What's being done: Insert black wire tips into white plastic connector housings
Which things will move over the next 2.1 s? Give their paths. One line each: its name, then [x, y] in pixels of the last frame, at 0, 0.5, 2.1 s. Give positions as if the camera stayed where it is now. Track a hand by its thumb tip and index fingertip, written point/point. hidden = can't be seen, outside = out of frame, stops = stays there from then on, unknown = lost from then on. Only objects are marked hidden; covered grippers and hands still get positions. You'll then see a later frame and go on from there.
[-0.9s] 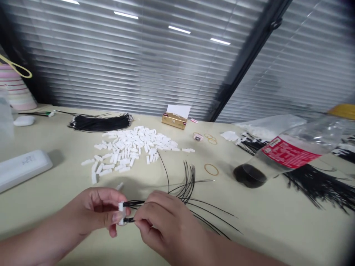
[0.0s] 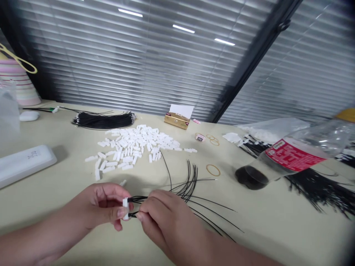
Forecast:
right hand: [142, 210]/[147, 224] [142, 211]/[145, 222] [149, 212]/[156, 227]

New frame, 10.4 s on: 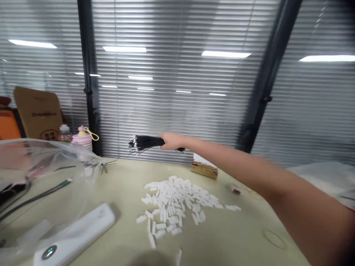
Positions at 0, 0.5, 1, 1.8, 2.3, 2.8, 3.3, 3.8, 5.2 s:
thick bundle of black wires: [158, 142] [183, 196] outside outside outside outside outside outside outside
yellow rubber band: hidden hidden outside hidden hidden hidden outside hidden [266, 242]

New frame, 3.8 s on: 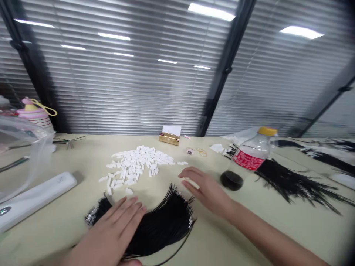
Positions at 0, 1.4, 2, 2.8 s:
thick bundle of black wires: [145, 231] [149, 228] [147, 215] [150, 225]
left hand: [137, 255]/[144, 212] [143, 249]/[146, 216] [139, 199]/[139, 208] [135, 226]/[147, 216]
right hand: [182, 180]/[176, 178] [160, 257]/[154, 211] [162, 199]/[158, 191] [160, 238]/[158, 218]

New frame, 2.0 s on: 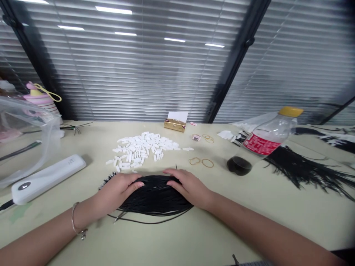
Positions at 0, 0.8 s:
thick bundle of black wires: [153, 195] [155, 204]
left hand: [144, 180]/[144, 189] [141, 204]/[152, 196]
right hand: [167, 182]/[162, 174] [164, 215]/[163, 198]

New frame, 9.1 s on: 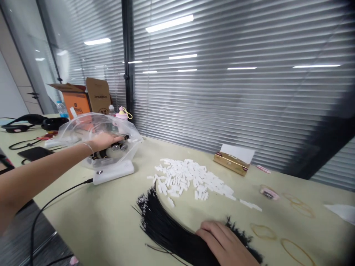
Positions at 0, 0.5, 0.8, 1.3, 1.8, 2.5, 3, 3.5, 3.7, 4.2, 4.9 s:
thick bundle of black wires: hidden [186, 246] [187, 245] [193, 251] [189, 250] [184, 238] [180, 206] [180, 206] [180, 206] [180, 206] [176, 207]
clear plastic bag: [97, 138] [94, 141] [102, 140] [126, 143] stops
rubber-banded black wire bundles: [108, 149] [112, 150] [115, 149] [119, 148] stops
pile of white connector housings: [186, 177] [186, 177] [186, 177] [186, 177] [176, 177] [176, 181] [181, 178] stops
white connector housing: hidden hidden hidden hidden hidden [193, 173] [209, 244] [197, 224] [190, 223] [195, 250] outside
left hand: [120, 144]/[121, 139] [112, 151]/[115, 146] [121, 150]/[121, 144] [188, 264]/[185, 234] [180, 264]/[182, 237] [180, 250]/[178, 231] unknown

